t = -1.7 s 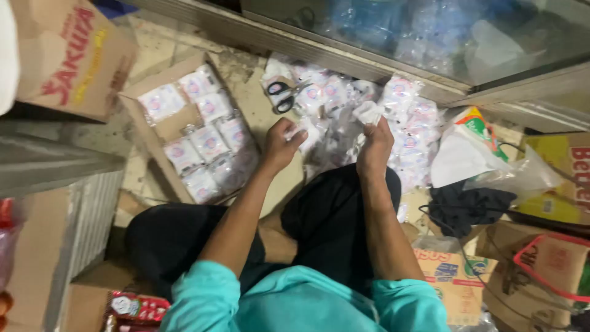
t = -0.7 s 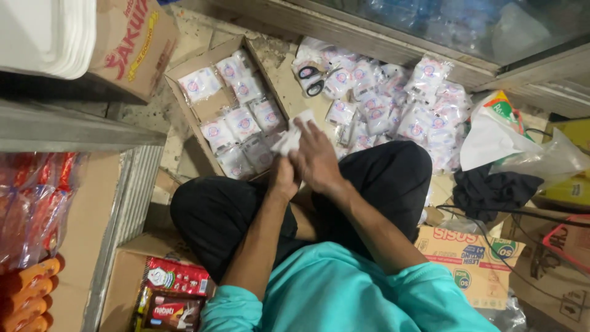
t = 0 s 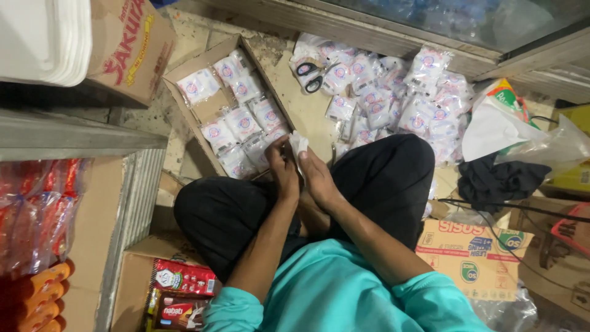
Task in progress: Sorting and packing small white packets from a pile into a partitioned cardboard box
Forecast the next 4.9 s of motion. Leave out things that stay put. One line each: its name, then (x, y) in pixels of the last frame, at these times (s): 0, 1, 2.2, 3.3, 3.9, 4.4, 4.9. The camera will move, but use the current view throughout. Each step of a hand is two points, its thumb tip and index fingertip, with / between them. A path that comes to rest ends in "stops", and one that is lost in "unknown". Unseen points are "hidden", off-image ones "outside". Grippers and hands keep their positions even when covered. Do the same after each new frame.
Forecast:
crumpled white tissue: (299, 144) (315, 142) (305, 125) (319, 125) (317, 123) (321, 119) (340, 107)
small white packet: hidden (297, 147) (266, 131) (221, 92) (223, 95) (217, 96) (211, 98)
left hand: (289, 143)/(286, 133) (307, 148)/(290, 147) (271, 134)/(257, 130) (218, 96)/(215, 85) (223, 105)/(225, 95) (248, 100)/(244, 80) (235, 117)/(234, 108)
right hand: (301, 151)/(295, 141) (310, 143)/(313, 138) (317, 125)/(320, 117) (324, 122)/(323, 110) (319, 117)/(320, 109) (323, 111)/(325, 104) (349, 95)/(351, 92)

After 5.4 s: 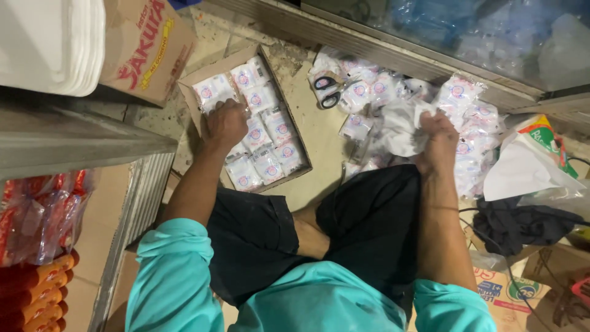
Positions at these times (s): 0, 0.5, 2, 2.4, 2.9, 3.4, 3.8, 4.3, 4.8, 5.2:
crumpled white tissue: (404, 127) (406, 126) (353, 131) (288, 149) (301, 164) (330, 149) (297, 162) (331, 153) (333, 158) (319, 173)
small white packet: (356, 127) (356, 127) (296, 161) (286, 159) (296, 168) (307, 179) (305, 178) (302, 178) (310, 175) (299, 171)
left hand: (244, 114)/(241, 115) (351, 129)/(341, 127) (300, 155)/(296, 149) (293, 159)/(299, 161) (302, 165)/(315, 164) (285, 162)/(304, 156) (308, 180)/(298, 160) (277, 169)/(301, 155) (315, 175)/(311, 170) (307, 174)/(299, 169)
right hand: (427, 113)/(429, 121) (432, 112)/(428, 117) (368, 127)/(367, 126) (297, 169)/(295, 149) (301, 178)/(319, 142) (330, 143)/(338, 139) (301, 186)/(293, 173) (338, 158)/(327, 166) (323, 169)/(326, 165) (311, 181)/(320, 171)

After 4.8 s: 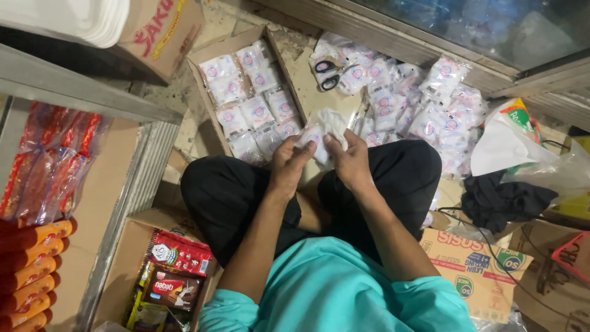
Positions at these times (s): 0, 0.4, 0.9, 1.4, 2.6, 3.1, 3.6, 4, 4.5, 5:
crumpled white tissue: (333, 127) (321, 136) (337, 126) (336, 125) (363, 98) (375, 87) (389, 100) (396, 96) (385, 104) (312, 130)
small white packet: (312, 142) (300, 142) (305, 136) (307, 138) (259, 78) (257, 81) (261, 77) stops
small white packet: (353, 78) (353, 78) (353, 78) (353, 78) (353, 78) (353, 78) (353, 78) (350, 78) (334, 125) (301, 138)
left hand: (316, 142)/(312, 139) (308, 144)/(300, 140) (302, 133)/(288, 127) (302, 139)/(298, 133) (260, 80)/(245, 74) (253, 88)/(240, 81) (346, 90)/(345, 86) (349, 83)/(346, 82) (332, 121)/(328, 114) (311, 147)/(313, 144)
right hand: (323, 138)/(326, 136) (313, 145)/(322, 134) (312, 148)/(323, 136) (315, 148)/(325, 141) (350, 112)/(355, 108) (359, 100)/(366, 99) (414, 81)/(400, 81) (398, 85)/(406, 92) (391, 108)/(392, 95) (310, 144)/(317, 116)

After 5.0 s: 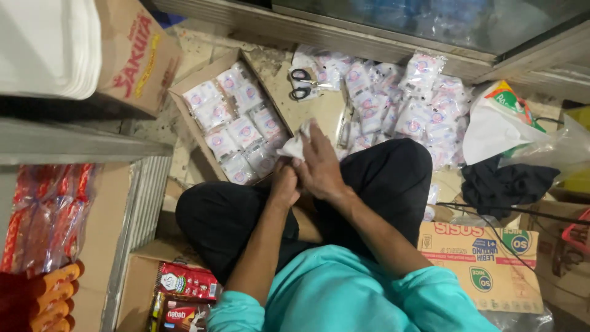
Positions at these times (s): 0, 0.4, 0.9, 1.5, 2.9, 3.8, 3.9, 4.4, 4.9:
crumpled white tissue: (295, 144) (291, 146) (314, 146) (299, 149) (315, 141) (305, 132) (303, 126) (281, 97) (342, 97)
small white packet: (288, 152) (292, 150) (297, 148) hidden (294, 156) (284, 146) (281, 142) (248, 104) (230, 78)
left hand: (298, 159)/(300, 156) (288, 153)/(294, 151) (296, 152)/(293, 144) (277, 149)/(285, 153) (284, 146)/(284, 147) (284, 147)/(281, 145) (280, 143)/(275, 140) (228, 102)/(231, 101) (226, 81)/(217, 78)
right hand: (294, 157)/(298, 130) (292, 158)/(292, 139) (313, 162)/(311, 144) (300, 160)/(299, 151) (306, 147)/(309, 141) (299, 142)/(299, 135) (298, 134)/(296, 131) (278, 102)/(280, 100) (339, 106)/(338, 100)

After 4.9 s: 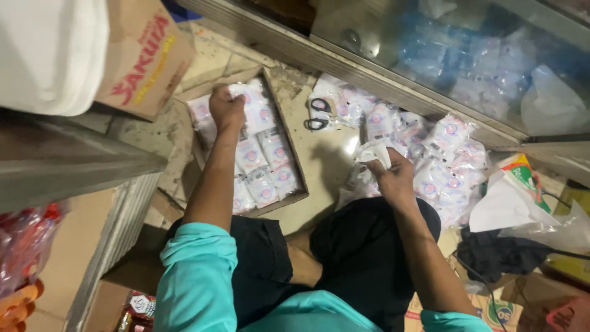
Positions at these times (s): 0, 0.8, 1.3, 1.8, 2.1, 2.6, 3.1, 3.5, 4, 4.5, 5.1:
crumpled white tissue: (373, 153) (382, 146) (382, 144) (375, 137) (371, 147) (340, 168) (295, 193) (299, 193) (298, 194) (323, 163) (301, 205)
small white packet: hidden (326, 117) (321, 117) (320, 117) (330, 146) (321, 173) hidden hidden hidden (321, 223) (299, 182)
left hand: (243, 96)/(233, 90) (324, 122)/(324, 102) (328, 130)/(306, 105) (319, 129)/(315, 126) (324, 154)/(311, 133) (324, 172)/(321, 174) (300, 183)/(303, 178) (302, 187)/(310, 179) (287, 188)/(300, 204) (330, 237)/(327, 217) (289, 205)/(308, 193)
right hand: (368, 162)/(367, 155) (376, 147)/(376, 147) (380, 144)/(378, 143) (374, 141)/(371, 137) (376, 146)/(375, 133) (327, 184)/(338, 161) (305, 201)/(302, 176) (306, 208)/(309, 181) (294, 212)/(292, 186) (333, 166)/(325, 168) (302, 210)/(293, 186)

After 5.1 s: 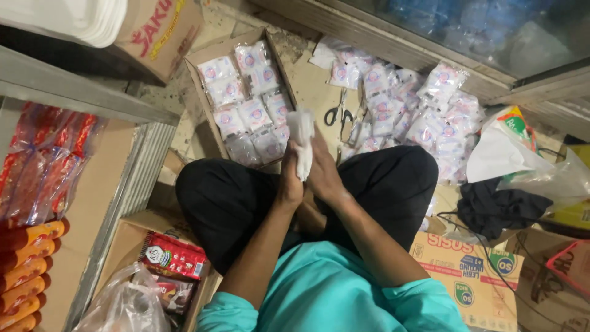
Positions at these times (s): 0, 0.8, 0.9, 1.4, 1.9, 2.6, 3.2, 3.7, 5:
crumpled white tissue: (302, 148) (334, 137) (341, 143) (311, 140) (321, 140) (305, 122) (288, 76) (355, 80) (381, 98)
small white packet: (300, 129) (306, 149) (306, 147) (290, 139) (294, 152) (272, 121) (228, 72) (218, 52) (217, 64)
left hand: (291, 151)/(308, 142) (292, 146)/(295, 136) (294, 143)/(295, 132) (290, 145)/(281, 136) (289, 139)/(284, 140) (272, 125)/(260, 109) (225, 75)/(201, 56) (216, 60)/(198, 44) (346, 69)/(344, 53)
right hand: (303, 150)/(294, 130) (330, 130)/(328, 123) (319, 150)/(337, 132) (312, 150)/(308, 145) (315, 138)/(311, 138) (292, 128)/(298, 116) (278, 89)/(282, 78) (346, 89)/(351, 78) (389, 91)/(388, 85)

